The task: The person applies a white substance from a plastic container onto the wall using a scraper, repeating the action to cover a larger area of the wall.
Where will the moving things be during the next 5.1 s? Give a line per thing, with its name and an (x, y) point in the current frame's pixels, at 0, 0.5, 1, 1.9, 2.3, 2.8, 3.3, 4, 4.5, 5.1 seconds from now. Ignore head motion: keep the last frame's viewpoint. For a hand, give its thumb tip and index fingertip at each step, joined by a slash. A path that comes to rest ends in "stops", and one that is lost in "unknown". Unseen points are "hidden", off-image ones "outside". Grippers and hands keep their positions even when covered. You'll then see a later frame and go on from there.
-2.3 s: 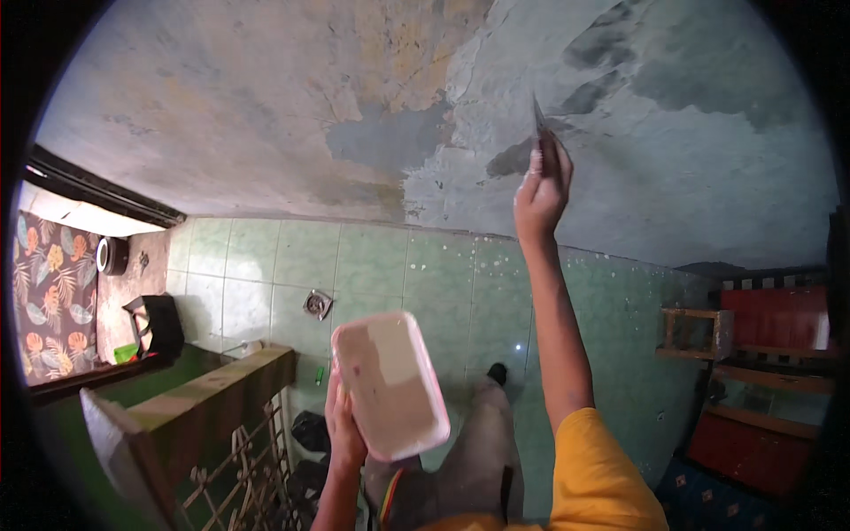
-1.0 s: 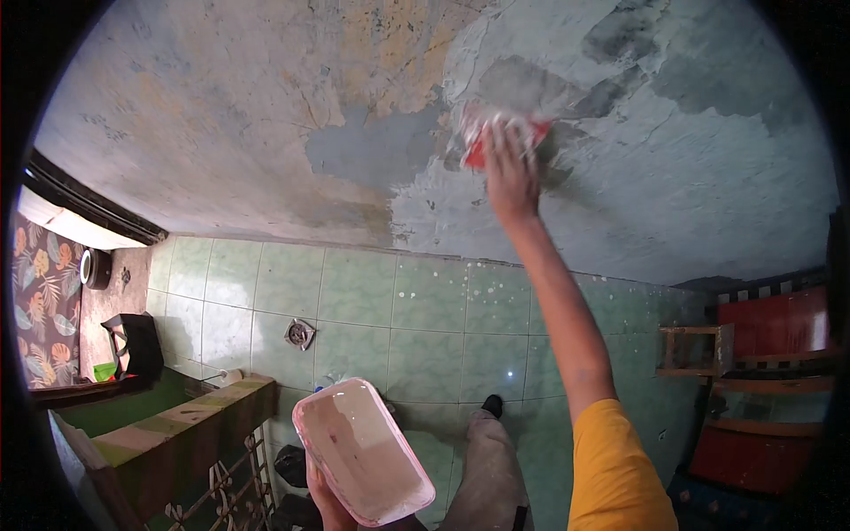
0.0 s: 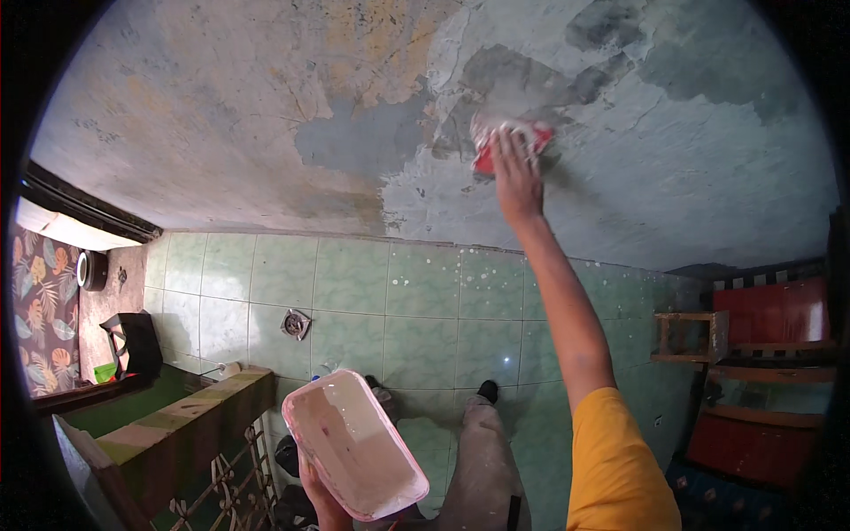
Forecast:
pink rectangular plastic container: (355, 445) (359, 444) (348, 443) (350, 450) (347, 449) (349, 446) (361, 447) (346, 448) (315, 430) (319, 439)
red plastic scraper: (507, 142) (504, 127) (539, 74) (567, 25) (511, 99) (520, 133) (532, 146) (533, 43) (496, 94) (518, 63)
left hand: (299, 451)/(308, 428) (308, 445)/(316, 426) (294, 449)/(305, 426) (301, 453)/(305, 429) (300, 450)/(302, 427) (291, 453)/(302, 426) (314, 452)/(313, 427) (292, 446)/(300, 422) (260, 420)/(275, 401) (263, 435)/(275, 412)
right hand: (504, 159)/(501, 128) (503, 150)/(499, 115) (530, 113)/(530, 72) (550, 64)/(553, 11) (522, 122)/(513, 83) (535, 147)/(522, 114) (541, 168)/(535, 131) (537, 75)/(539, 18) (520, 108)/(512, 65) (534, 90)/(527, 40)

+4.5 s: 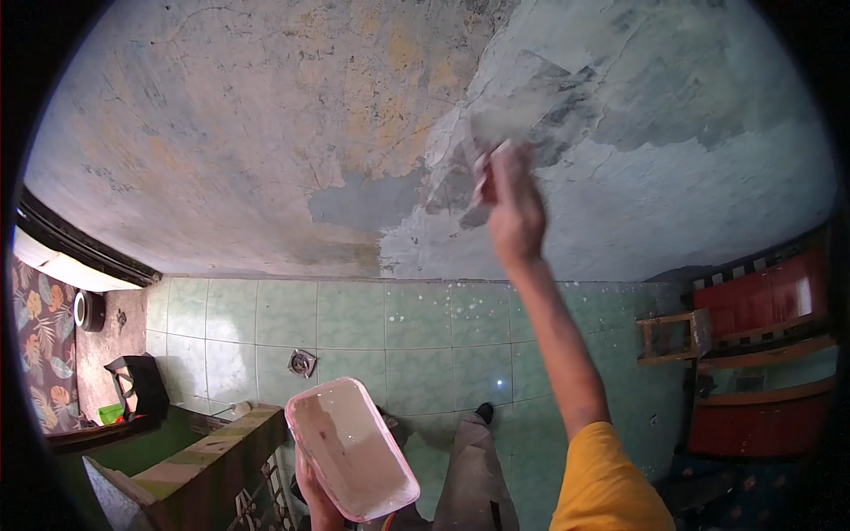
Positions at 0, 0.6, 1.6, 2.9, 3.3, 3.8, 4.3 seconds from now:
pink rectangular plastic container: (352, 449) (356, 456) (390, 466) (581, 451) (611, 448) (557, 424) (524, 423)
red plastic scraper: (486, 170) (503, 143) (470, 230) (699, 403) (653, 449) (593, 467) (576, 445)
left hand: (304, 444)/(314, 427) (309, 457)/(315, 437) (353, 474)/(351, 460) (541, 490)/(534, 434) (590, 479)/(557, 429) (510, 457)/(496, 397) (469, 445)/(455, 382)
right hand: (505, 178)/(499, 147) (515, 163)/(510, 125) (473, 242)/(469, 219) (717, 400)/(710, 379) (659, 445)/(681, 396) (601, 459)/(624, 398) (594, 435)/(614, 369)

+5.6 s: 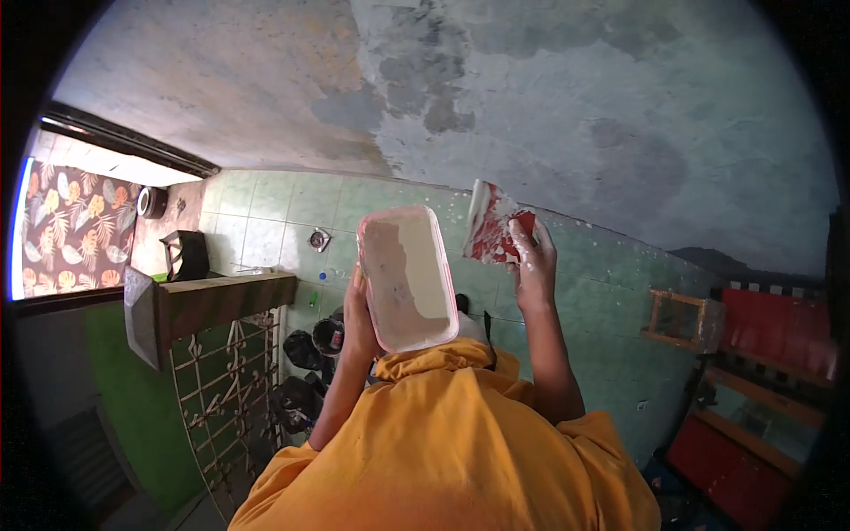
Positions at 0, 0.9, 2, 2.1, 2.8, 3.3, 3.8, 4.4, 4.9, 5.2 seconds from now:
pink rectangular plastic container: (408, 279) (341, 279) (342, 303) (345, 303) (350, 299) (347, 302) (336, 294) (373, 246) (383, 244) (371, 242)
red plastic scraper: (497, 224) (450, 110) (442, 118) (438, 124) (452, 136) (445, 127) (432, 157) (419, 218) (419, 255) (408, 248)
left hand: (377, 274)/(376, 248) (311, 265)/(326, 261) (324, 300)/(323, 291) (319, 299)/(325, 291) (317, 294)/(325, 288) (318, 297)/(326, 291) (309, 285)/(316, 282) (339, 239)/(349, 229) (349, 237)/(360, 231) (338, 234)/(349, 227)
right hand: (512, 221)/(514, 213) (439, 128)/(450, 114) (442, 132)/(438, 111) (437, 136)/(431, 117) (452, 147)/(447, 129) (442, 140)/(440, 121) (433, 173)/(435, 157) (430, 216)/(428, 211) (409, 256)/(411, 236) (402, 247)/(404, 231)

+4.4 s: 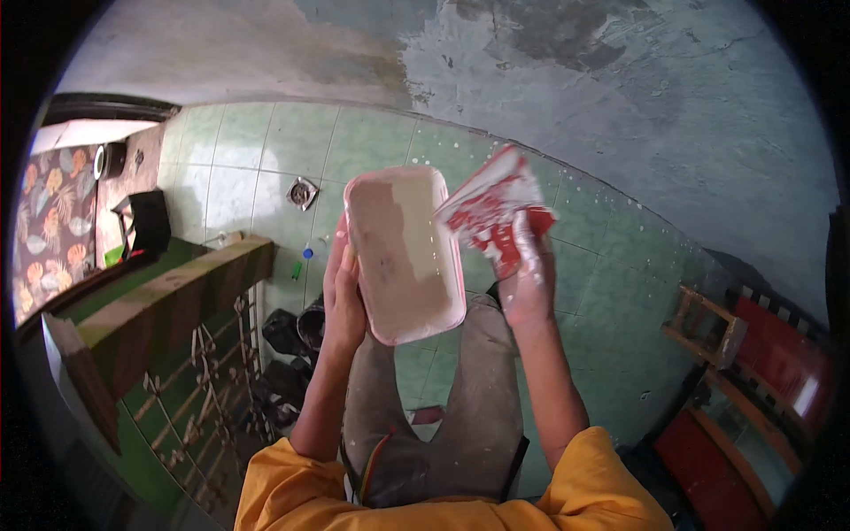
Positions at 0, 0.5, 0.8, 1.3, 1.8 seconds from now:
pink rectangular plastic container: (404, 255) (427, 256) (402, 251) (392, 259) (395, 261)
red plastic scraper: (495, 210) (494, 283) (462, 252) (522, 223) (449, 297)
left hand: (338, 244)/(354, 216) (361, 246)/(377, 223) (336, 236)/(354, 212) (358, 234)/(348, 192) (386, 240)/(373, 198)
right hand: (522, 213)/(512, 198) (474, 280)/(481, 244) (451, 250)/(456, 221) (546, 214)/(551, 189) (461, 276)/(466, 250)

